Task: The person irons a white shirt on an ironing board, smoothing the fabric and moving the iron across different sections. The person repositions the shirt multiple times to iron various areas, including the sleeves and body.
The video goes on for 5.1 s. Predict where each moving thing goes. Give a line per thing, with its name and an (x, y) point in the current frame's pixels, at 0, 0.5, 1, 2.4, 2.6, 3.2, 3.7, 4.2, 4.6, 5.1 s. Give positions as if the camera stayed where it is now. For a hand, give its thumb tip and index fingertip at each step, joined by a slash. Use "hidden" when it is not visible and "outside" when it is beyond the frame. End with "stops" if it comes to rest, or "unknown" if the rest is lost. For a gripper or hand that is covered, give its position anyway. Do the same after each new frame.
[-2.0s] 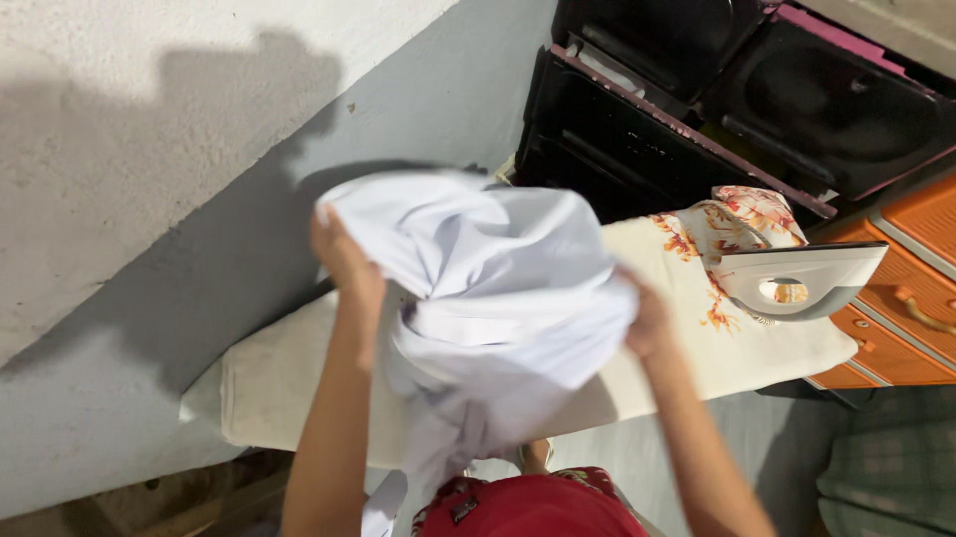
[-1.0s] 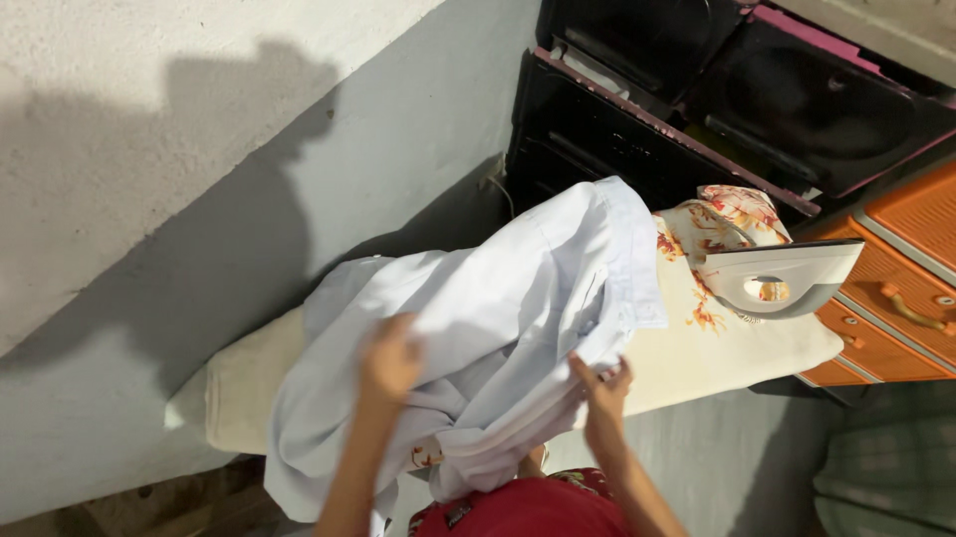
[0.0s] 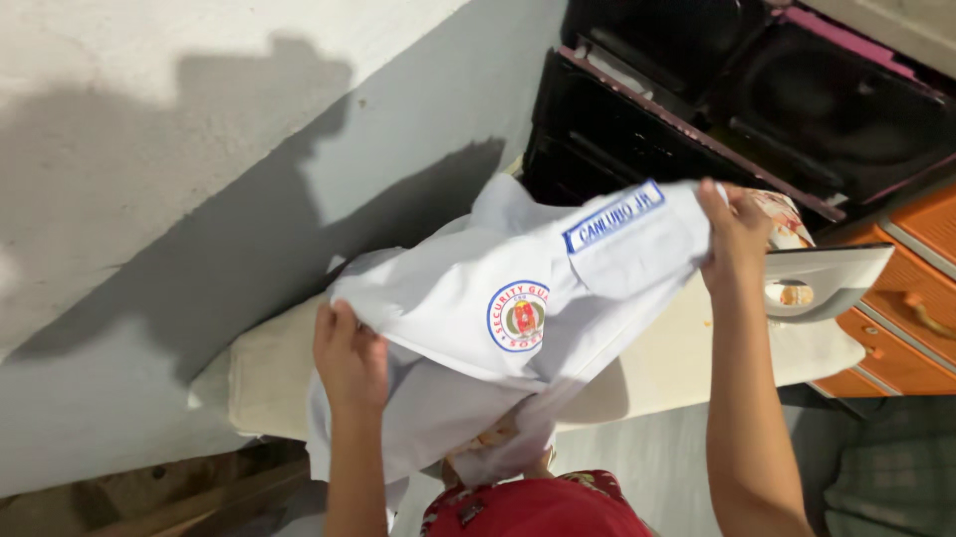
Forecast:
white uniform shirt: (493, 321) (442, 328) (390, 330) (430, 344) (443, 346) (433, 355) (419, 346) (392, 358) (401, 353) (407, 329)
left hand: (343, 303)/(353, 299) (374, 331)/(382, 311) (277, 362)/(274, 319) (319, 239)/(314, 222) (317, 259)/(314, 248) (389, 400)/(394, 388) (395, 458)/(407, 437) (360, 370)/(368, 348) (382, 258)/(373, 265) (354, 228)/(340, 232)
right hand: (704, 192)/(704, 196) (500, 365)/(512, 339) (489, 354)/(491, 357) (606, 390)/(588, 371) (676, 336)/(673, 323) (719, 413)/(716, 390) (492, 402)/(488, 357) (406, 423)/(397, 400) (541, 430)/(499, 388) (568, 369)/(562, 362)

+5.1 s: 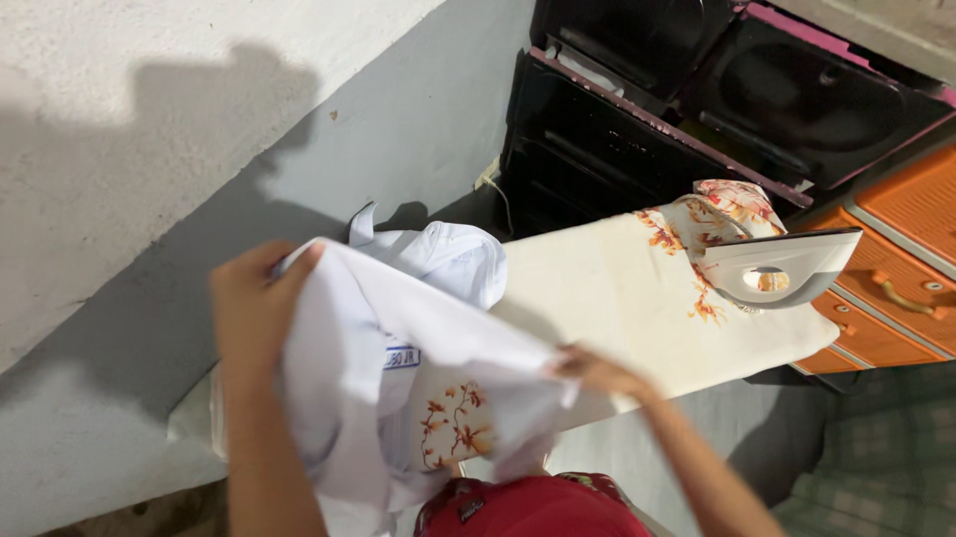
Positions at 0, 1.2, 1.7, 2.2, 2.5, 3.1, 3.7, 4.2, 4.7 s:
white uniform shirt: (388, 351) (425, 330) (420, 343) (421, 340) (441, 341) (431, 344) (396, 349) (418, 355) (413, 350)
white and grey clothes iron: (775, 268) (775, 268) (775, 268) (775, 268) (775, 268) (775, 268) (775, 268) (778, 273) (670, 301)
left hand: (323, 257)/(310, 262) (374, 298)/(370, 292) (501, 390)/(508, 338) (490, 353)/(520, 320) (486, 262)/(511, 240) (328, 281)/(327, 288) (467, 316)/(452, 294) (425, 307)/(409, 296) (412, 303)/(407, 299)
right hand: (555, 374)/(549, 367) (647, 308)/(655, 285) (653, 296)/(692, 282) (669, 298)/(722, 282) (679, 308)/(726, 297) (680, 308)/(726, 299) (742, 289)/(798, 292) (808, 280)/(823, 283) (675, 294)/(689, 296)

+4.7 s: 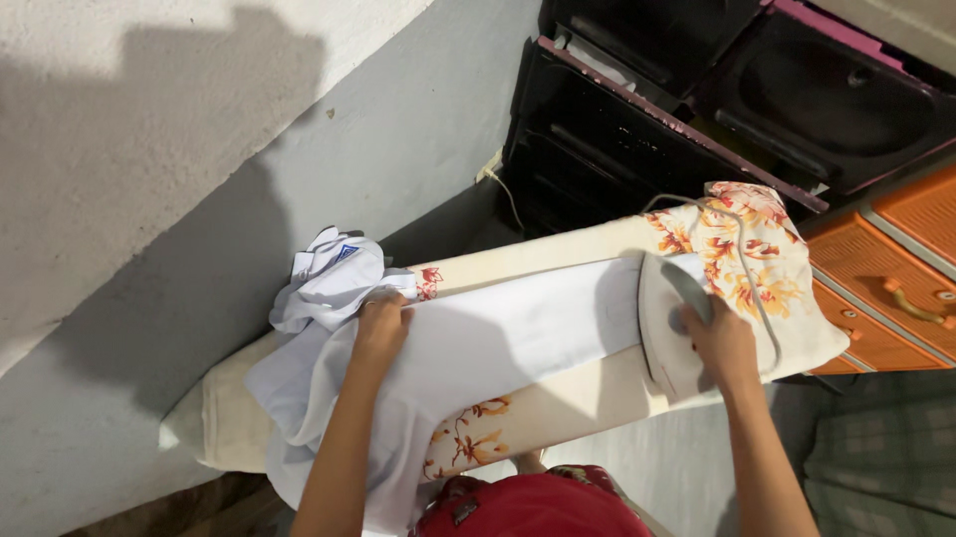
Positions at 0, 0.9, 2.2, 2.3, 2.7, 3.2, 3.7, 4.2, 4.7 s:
white uniform shirt: (411, 358) (416, 362) (390, 370) stops
white and grey clothes iron: (681, 321) (665, 293) (535, 317) (540, 313) (586, 295) (570, 318) (584, 323) (580, 311) (607, 307)
left hand: (410, 310)/(405, 306) (407, 309)/(408, 297) (448, 372)/(450, 303) (447, 374)/(450, 304) stops
right hand: (685, 308)/(699, 311) (666, 273)/(683, 248) (564, 281)/(561, 283) (571, 282)/(571, 285) (618, 262)/(613, 263) (601, 284)/(599, 283) (624, 288)/(618, 286) (616, 277)/(617, 273) (651, 277)/(643, 274)

